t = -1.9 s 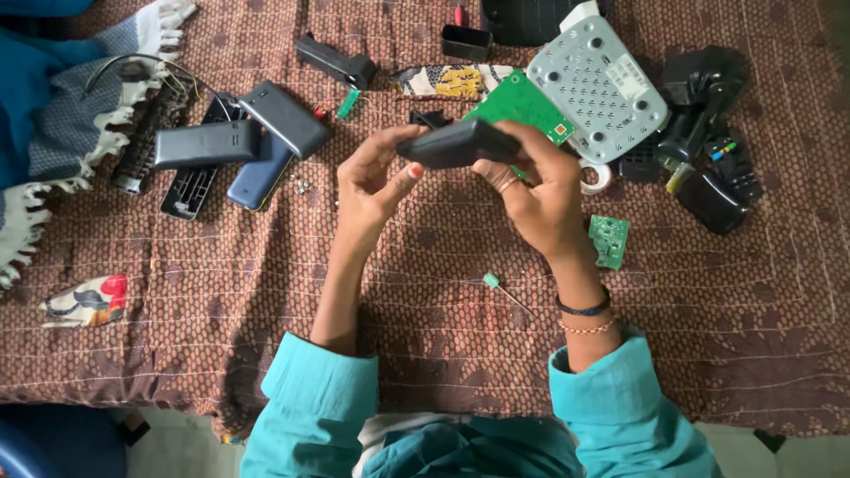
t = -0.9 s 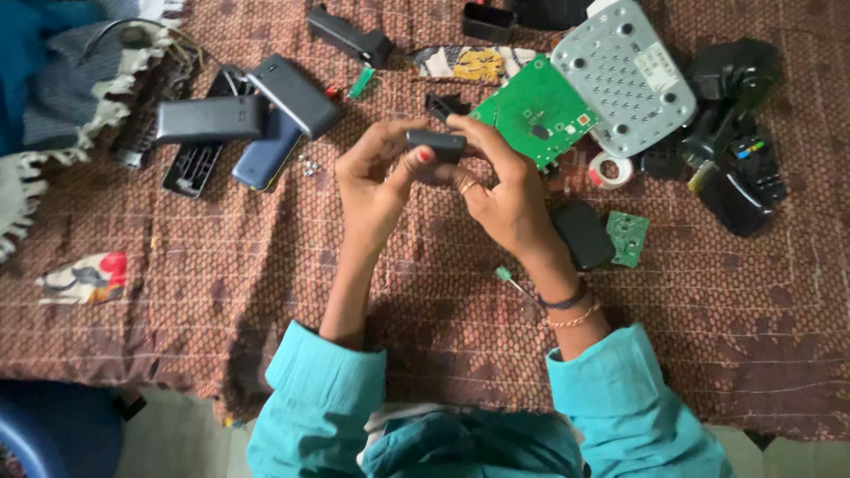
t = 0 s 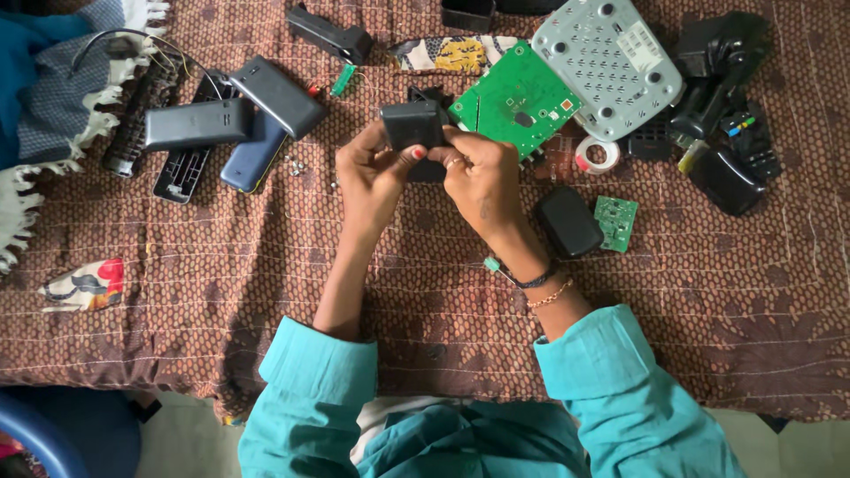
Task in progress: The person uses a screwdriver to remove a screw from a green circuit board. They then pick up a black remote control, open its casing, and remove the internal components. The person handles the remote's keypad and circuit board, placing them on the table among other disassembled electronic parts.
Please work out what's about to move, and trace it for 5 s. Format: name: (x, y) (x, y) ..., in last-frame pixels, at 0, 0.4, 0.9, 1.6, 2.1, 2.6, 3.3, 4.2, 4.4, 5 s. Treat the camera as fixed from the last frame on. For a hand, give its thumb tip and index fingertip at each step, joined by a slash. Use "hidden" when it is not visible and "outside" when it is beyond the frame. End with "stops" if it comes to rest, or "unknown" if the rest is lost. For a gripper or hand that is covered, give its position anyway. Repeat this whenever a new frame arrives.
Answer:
dark grey mobile phone: (416, 137) (423, 142) (438, 142) (443, 142) (401, 133) (336, 151) (347, 152) stops
large green circuit board: (515, 102) (515, 102) (515, 102) (515, 102) (515, 102) (510, 116) (434, 175) stops
long brown remote circuit board: hidden hidden hidden hidden hidden hidden hidden (594, 136) (575, 144) (550, 137)
black ribbed remote back casing: hidden hidden hidden hidden hidden hidden hidden (547, 113) (510, 120) (512, 118)
rubber keypad with coloured buttons: (746, 134) (746, 134) (746, 134) (746, 134) (746, 134) (746, 134) (748, 129) (645, 129) (648, 126) (634, 128)
left hand: (424, 152)/(415, 130) (418, 147)/(413, 120) (415, 161)/(419, 133) (419, 161)/(427, 133) (392, 135)/(383, 112) (327, 133)/(312, 126) (309, 129)/(313, 119) (434, 150)/(444, 131) (518, 156)/(545, 126) (515, 154)/(537, 113)
right hand: (440, 149)/(434, 135) (437, 151)/(434, 134) (440, 163)/(437, 124) (454, 147)/(456, 134) (457, 143)/(467, 105) (536, 121)/(567, 92) (717, 119)/(759, 102) (669, 82)/(655, 64) (694, 80)/(690, 61) (647, 136)/(671, 113)

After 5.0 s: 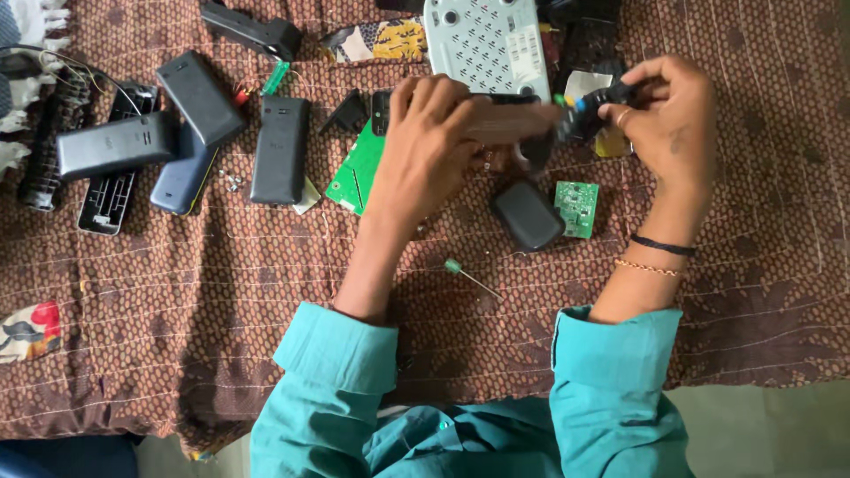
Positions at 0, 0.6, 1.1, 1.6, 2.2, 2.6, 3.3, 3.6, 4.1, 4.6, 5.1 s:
long brown remote circuit board: (502, 123) (380, 112) (241, 108) (249, 107) (259, 130) (244, 130) stops
black ribbed remote back casing: (458, 106) (457, 124) (407, 126) (350, 96) stops
black remote front casing with button holes: (591, 46) (591, 46) (591, 46) (591, 46) (591, 46) (591, 46) (423, 93) (423, 114) (436, 115) (426, 117) (444, 117)
black rubber keypad: hidden hidden hidden hidden hidden hidden (436, 161) (472, 142) (464, 137) (474, 159) (476, 170)
rubber keypad with coloured buttons: (591, 106) (655, 80) (451, 139) (579, 79) (628, 85) (646, 59) (570, 101) stops
left hand: (465, 144)/(484, 100) (347, 140)/(347, 104) (225, 139)/(204, 117) (227, 135)/(208, 116) (294, 98)/(295, 83) (334, 115)/(340, 103) (383, 104)/(397, 46) (396, 96)/(409, 56) (415, 100)/(421, 60) (401, 99)/(446, 79) (420, 108)/(465, 97)
right hand: (607, 112)/(630, 87) (664, 72)/(666, 56) (450, 161)/(452, 119) (565, 89)/(578, 74) (618, 64)/(629, 63) (632, 61)/(648, 48) (428, 170)/(416, 135) (455, 126)/(438, 84) (482, 112)/(484, 89) (462, 174)/(466, 146) (453, 191)/(448, 166)

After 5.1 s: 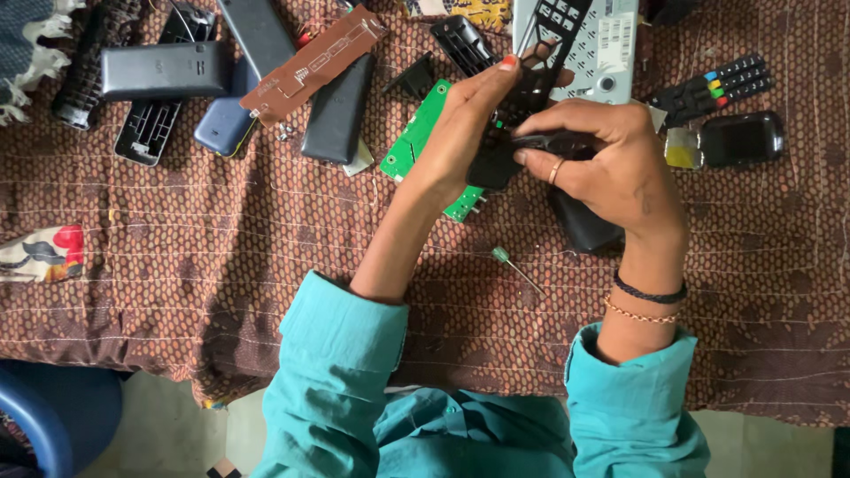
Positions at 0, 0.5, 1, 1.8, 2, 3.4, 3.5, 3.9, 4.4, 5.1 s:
black remote front casing with button holes: (530, 80) (525, 76) (495, 60) (536, 46) (527, 50) (545, 89) (548, 90) (551, 92) (558, 91) (550, 102)
black rubber keypad: (555, 143) (531, 138) hidden hidden hidden (577, 98) (587, 86) (586, 77) (594, 66) (601, 64)
left hand: (508, 65)/(553, 61) (499, 56)/(534, 78) (489, 40)/outside (519, 83)/(527, 43) (514, 78)/(528, 42) (519, 81)/(542, 114) (520, 84)/(546, 109) (523, 83)/(544, 113) (533, 83)/(543, 125) (536, 93)/(551, 117)
right hand: (524, 163)/(525, 134) (508, 152)/(508, 112) (497, 120)/(498, 124) (534, 82)/(534, 111) (539, 80)/(540, 72) (577, 111)/(606, 53) (595, 99)/(614, 65) (597, 74)/(625, 44) (602, 69)/(632, 42) (614, 60)/(639, 37)

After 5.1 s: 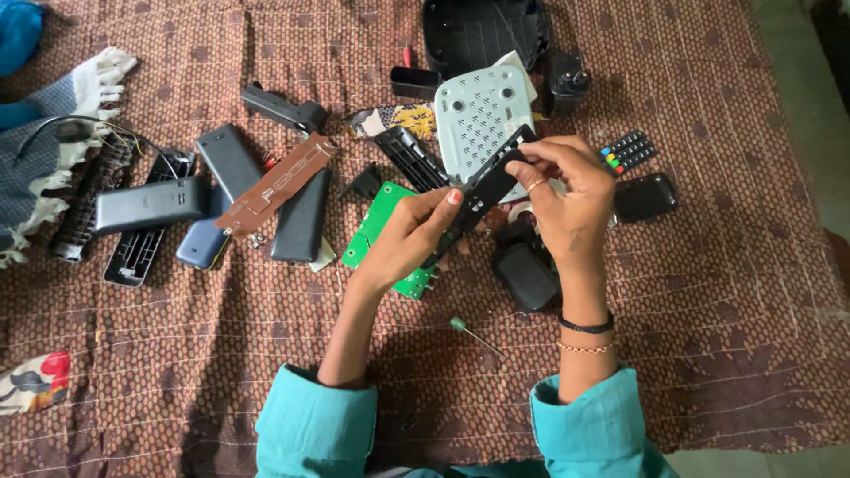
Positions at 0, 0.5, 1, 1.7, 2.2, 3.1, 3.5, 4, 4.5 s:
black remote front casing with button holes: (481, 194) (478, 195) (480, 190) (482, 193) (489, 211) (480, 205) (472, 205) stops
left hand: (456, 195)/(476, 209) (456, 196)/(478, 216) (458, 194)/(475, 213) (458, 191)/(482, 214) (483, 216)/(485, 232) (481, 201)/(469, 237) (477, 197)/(473, 229) stops
right hand: (510, 163)/(524, 147) (518, 160)/(529, 148) (521, 157)/(530, 147) (526, 142)/(551, 116) (519, 158)/(515, 145) (507, 153)/(504, 145) (503, 159)/(499, 136) (516, 162)/(503, 137) (517, 164)/(501, 134)

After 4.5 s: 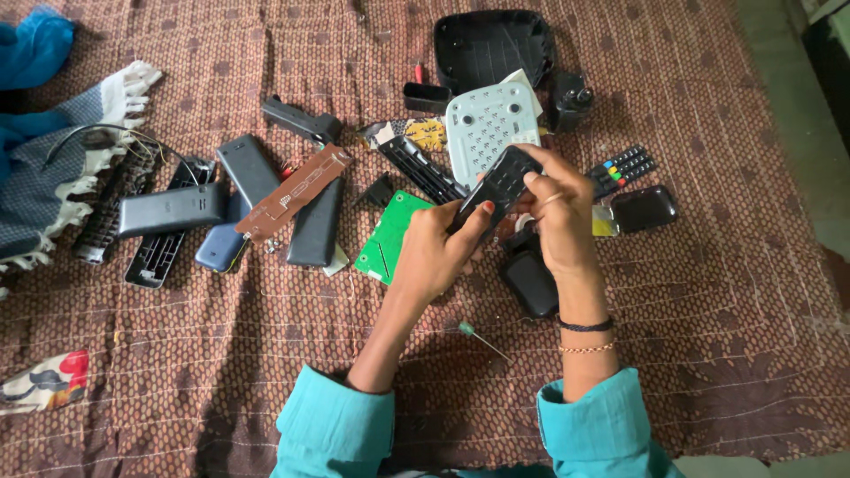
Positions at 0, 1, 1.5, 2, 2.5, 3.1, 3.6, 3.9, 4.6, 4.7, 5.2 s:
black ribbed remote back casing: (422, 170) (422, 170) (422, 170) (422, 170) (422, 170) (422, 170) (412, 190) stops
black remote front casing with button holes: (485, 208) (484, 204) (478, 203) (471, 206) (474, 205) (323, 152) (278, 154) (277, 153) (349, 152) (357, 152) (374, 153)
black rubber keypad: (505, 179) (504, 176) (494, 170) (486, 169) (489, 164) (308, 105) (254, 109) (250, 107) (337, 102) (348, 102) (368, 103)
rubber keypad with coloured buttons: (523, 239) (523, 239) (523, 239) (523, 239) (523, 239) (523, 239) (523, 239) (523, 239) (543, 246) (541, 245) (557, 216)
left hand: (488, 207)/(480, 237) (485, 204)/(475, 236) (469, 193)/(477, 223) (463, 191)/(474, 226) (466, 189)/(477, 223) (285, 150)/(350, 139) (239, 160)/(311, 143) (238, 160)/(309, 142) (313, 155)/(386, 151) (320, 155)/(395, 154) (336, 155)/(408, 157)
right hand: (527, 175)/(511, 147) (496, 186)/(508, 139) (492, 205)/(506, 133) (482, 221)/(504, 130) (481, 223)/(514, 129) (489, 203)/(491, 185) (448, 243)/(444, 204) (568, 184)/(562, 171) (529, 256)/(531, 237) (525, 262)/(526, 242) (566, 178)/(570, 170)

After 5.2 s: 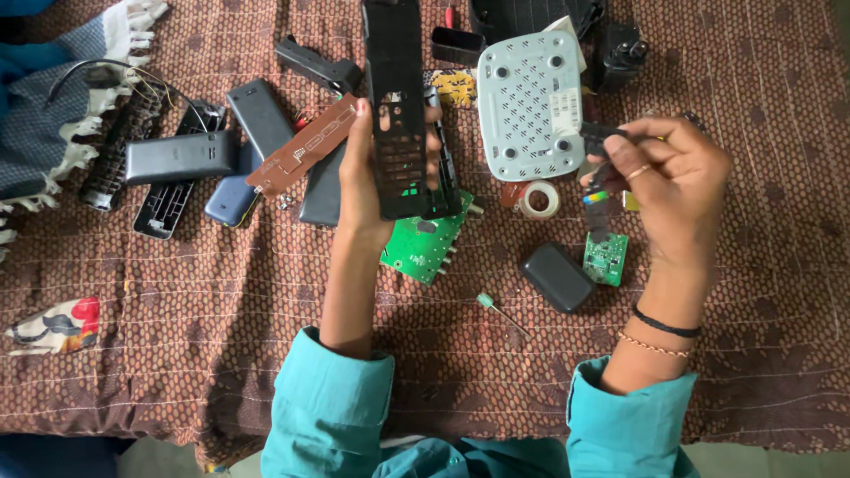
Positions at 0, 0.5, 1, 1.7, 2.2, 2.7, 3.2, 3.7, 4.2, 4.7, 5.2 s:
black remote front casing with button holes: (397, 106) (429, 117) (451, 125) (450, 138) (471, 144) (472, 142) (503, 151) (512, 155) (502, 153) (494, 161) (509, 152)
black rubber keypad: (393, 46) (433, 63) (458, 72) (454, 89) (474, 92) (475, 87) (518, 93) (527, 100) (513, 98) (499, 106) (525, 99)
rubber keypad with coloured buttons: (600, 186) (577, 160) (549, 168) (542, 147) (481, 169) (465, 184) (488, 196) (501, 180) (493, 177) (491, 191) (498, 190)
left hand: (355, 106)/(434, 112) (393, 110)/(461, 129) (415, 115)/(481, 139) (420, 120)/(473, 142) (437, 137)/(471, 156) (439, 140)/(469, 151) (467, 152)/(486, 155) (477, 151)/(514, 189) (471, 159)/(479, 161) (486, 164)/(474, 111) (482, 176)/(485, 109)
right hand: (613, 143)/(619, 133) (592, 162)/(590, 122) (574, 164)/(568, 117) (567, 149)/(569, 117) (479, 187)/(486, 173) (464, 193)/(478, 175) (494, 189)/(511, 164) (505, 165)/(527, 138) (500, 168)/(500, 138) (526, 156)/(538, 116) (509, 161)/(518, 177)

